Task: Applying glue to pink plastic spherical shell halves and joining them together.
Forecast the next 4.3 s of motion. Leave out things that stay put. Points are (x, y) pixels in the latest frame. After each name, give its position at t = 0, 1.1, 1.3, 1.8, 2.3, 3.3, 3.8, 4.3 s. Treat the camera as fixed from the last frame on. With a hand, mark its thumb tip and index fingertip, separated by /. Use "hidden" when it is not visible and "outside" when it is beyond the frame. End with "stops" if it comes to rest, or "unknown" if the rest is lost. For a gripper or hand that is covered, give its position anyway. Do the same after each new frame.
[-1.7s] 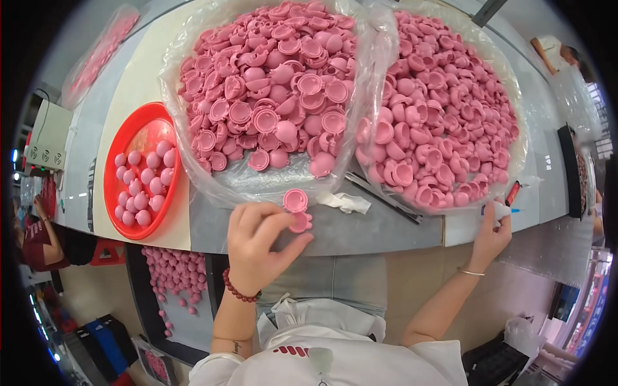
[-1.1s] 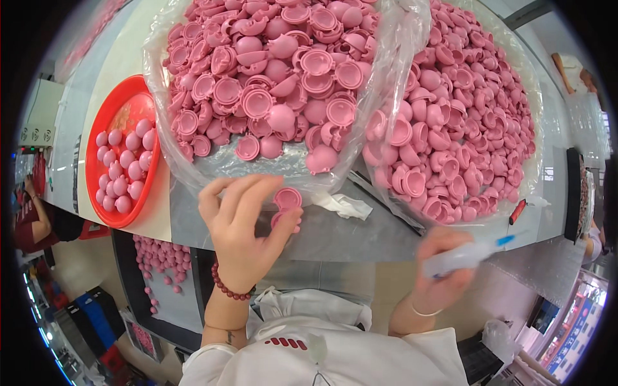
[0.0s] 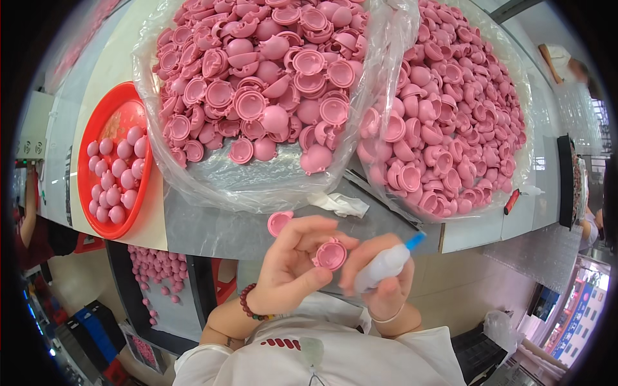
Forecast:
glue bottle with blue nozzle: (386, 264) (405, 255) (405, 255) (406, 255) (425, 261) hidden hidden hidden
pink rimmed shell half: (330, 255) (341, 245) (341, 246) (341, 247) (330, 244) hidden hidden hidden
red utility knife: (512, 201) (512, 201) (512, 201) (512, 201) (512, 201) (511, 200) (490, 269) (404, 255)
left hand: (330, 273)/(336, 232) (330, 266)/(337, 224) (331, 267)/(338, 225) (331, 267)/(338, 226) (326, 265)/(324, 226) (379, 244)/(381, 230) (386, 237)/(385, 225) (383, 240)/(382, 235)
right hand: (396, 289)/(361, 261) (419, 276)/(383, 236) (419, 274)/(383, 235) (431, 275)/(385, 234) (443, 289)/(413, 240) (517, 204)/(524, 201) (484, 251)/(489, 249) (417, 245)/(406, 254)

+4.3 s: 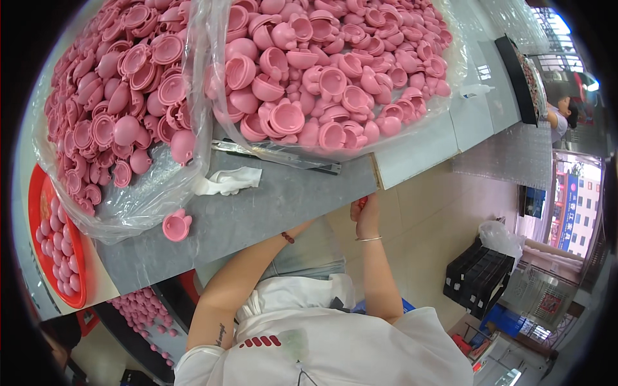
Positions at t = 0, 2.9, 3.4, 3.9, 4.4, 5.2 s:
glue bottle with blue nozzle: hidden hidden hidden hidden (433, 230) (341, 186)
red utility knife: (361, 203) (439, 135) stops
right hand: (371, 187)/(362, 200) (454, 147)/(466, 132) (368, 192)/(360, 191) (353, 195)/(340, 189) (456, 226)/(437, 208) (363, 188)/(339, 143)

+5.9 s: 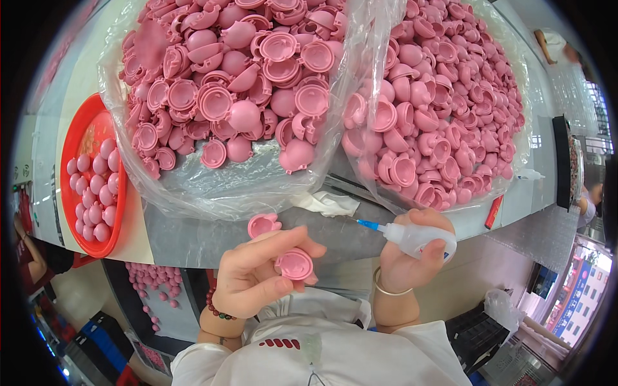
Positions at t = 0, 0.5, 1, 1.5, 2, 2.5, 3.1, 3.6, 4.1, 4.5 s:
glue bottle with blue nozzle: (415, 238) (414, 236) (395, 272) (389, 269) (391, 268) (400, 271) (400, 270) (397, 291) (424, 282) (520, 221)
pink rimmed shell half: (295, 264) (307, 264) (320, 259) (320, 261) (321, 262) (322, 262) (321, 262) (318, 260) (320, 261) (317, 265)
left hand: (293, 286)/(301, 232) (305, 292)/(301, 246) (316, 284)/(314, 238) (317, 286)/(313, 240) (318, 287)/(314, 241) (318, 285)/(316, 240) (326, 298)/(313, 244) (320, 283)/(313, 242) (323, 284)/(314, 241) (323, 291)/(314, 249)
right hand: (443, 248)/(418, 214) (444, 248)/(418, 213) (429, 301)/(396, 255) (415, 288)/(378, 251) (417, 288)/(388, 247) (430, 293)/(402, 247) (428, 286)/(404, 242) (410, 314)/(404, 269) (457, 311)/(454, 264) (524, 217)/(532, 219)

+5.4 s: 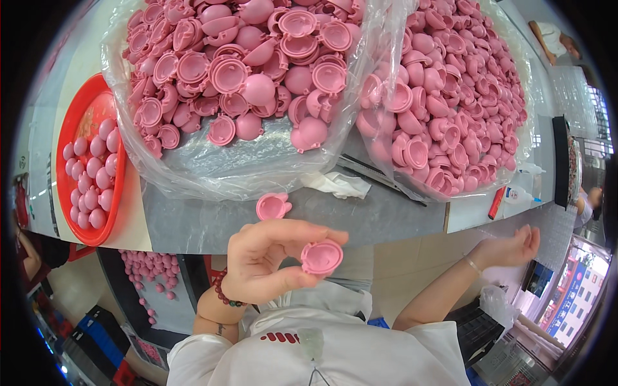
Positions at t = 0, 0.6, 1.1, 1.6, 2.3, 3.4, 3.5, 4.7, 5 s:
glue bottle with blue nozzle: (519, 197) (519, 197) (519, 197) (519, 197) (519, 197) (519, 197) (519, 197) (523, 193) (518, 231)
pink rimmed shell half: (322, 258) (272, 287) (261, 287) (280, 250) (291, 218) (329, 249) (328, 248) (275, 242) (272, 245)
pink shell half with ears: (273, 207) (266, 209) (253, 216) (362, 239) (368, 215) (340, 248) (338, 247) (279, 242) (273, 244)
left hand: (316, 292)/(312, 228) (254, 308)/(270, 257) (244, 306)/(263, 261) (257, 280)/(272, 216) (280, 246)/(279, 175) (335, 277)/(330, 230) (334, 276)/(329, 228) (265, 283)/(282, 219) (264, 279)/(280, 222)
right hand: (529, 226)/(536, 233) (310, 226)/(296, 204) (286, 239)/(268, 200) (372, 248)/(376, 239) (389, 226)/(376, 208) (332, 269)/(352, 236) (332, 265)/(353, 237) (523, 192)/(522, 190) (522, 244)/(515, 209)

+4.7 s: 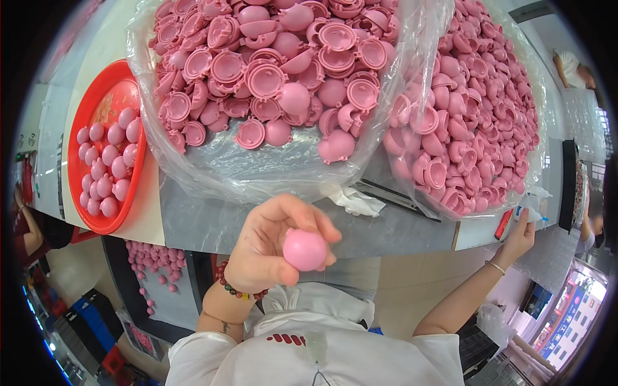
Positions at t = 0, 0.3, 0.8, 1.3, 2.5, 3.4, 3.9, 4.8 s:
glue bottle with blue nozzle: (528, 214) (522, 252) (456, 249) (454, 252) (454, 246) (448, 239) (456, 242) (448, 250)
pink rimmed shell half: (301, 250) (299, 252) (107, 162) hidden hidden hidden hidden hidden
pink shell half with ears: (309, 251) (305, 252) (110, 161) hidden hidden hidden hidden hidden
pink rimmed shell half: (250, 133) (250, 133) (250, 133) (263, 145) (351, 235) (354, 239) (355, 240) (347, 234)
left hand: (289, 288)/(308, 228) (289, 286)/(306, 230) (114, 160)/(103, 148) (261, 165)/(250, 152) (348, 265)/(343, 210) (352, 272)/(345, 216) (352, 271)/(348, 216) (352, 269)/(333, 215)
right hand: (528, 213)/(528, 211) (524, 264)/(520, 230) (454, 261)/(439, 224) (453, 263)/(433, 223) (452, 306)/(412, 238) (447, 307)/(408, 233) (453, 296)/(422, 230) (452, 299)/(424, 231)

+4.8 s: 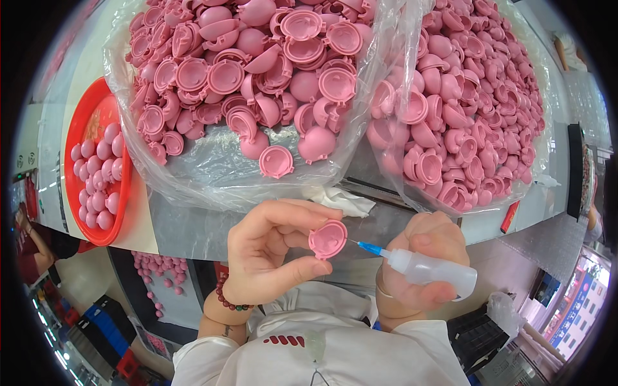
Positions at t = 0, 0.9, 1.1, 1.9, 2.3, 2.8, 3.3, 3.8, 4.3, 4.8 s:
glue bottle with blue nozzle: (427, 270) (546, 231) (539, 210) (535, 204) stops
pink rimmed shell half: (328, 239) (322, 254) (327, 254) (311, 243) (319, 239) (339, 253) (340, 260) (342, 257) (334, 240) (320, 260)
pink shell half with ears: hidden hidden hidden (441, 167) (370, 238) (390, 269) (353, 269) (348, 261) (329, 253) (317, 267)
left hand: (335, 276)/(313, 220) (300, 282)/(314, 222) (300, 282)/(320, 220) (293, 281)/(301, 214) (312, 274)/(299, 203) (325, 289)/(317, 221) (331, 296)/(331, 234) (339, 295)/(339, 237) (338, 288)/(337, 222) (327, 303)/(325, 247)
right hand: (443, 311)/(414, 235) (546, 227)/(557, 228) (536, 206)/(546, 208) (439, 188)/(455, 169) (380, 249)/(369, 228) (374, 269)/(398, 240) (345, 295)/(369, 255) (349, 277)/(361, 256) (360, 272)/(362, 272) (541, 216)/(546, 215)

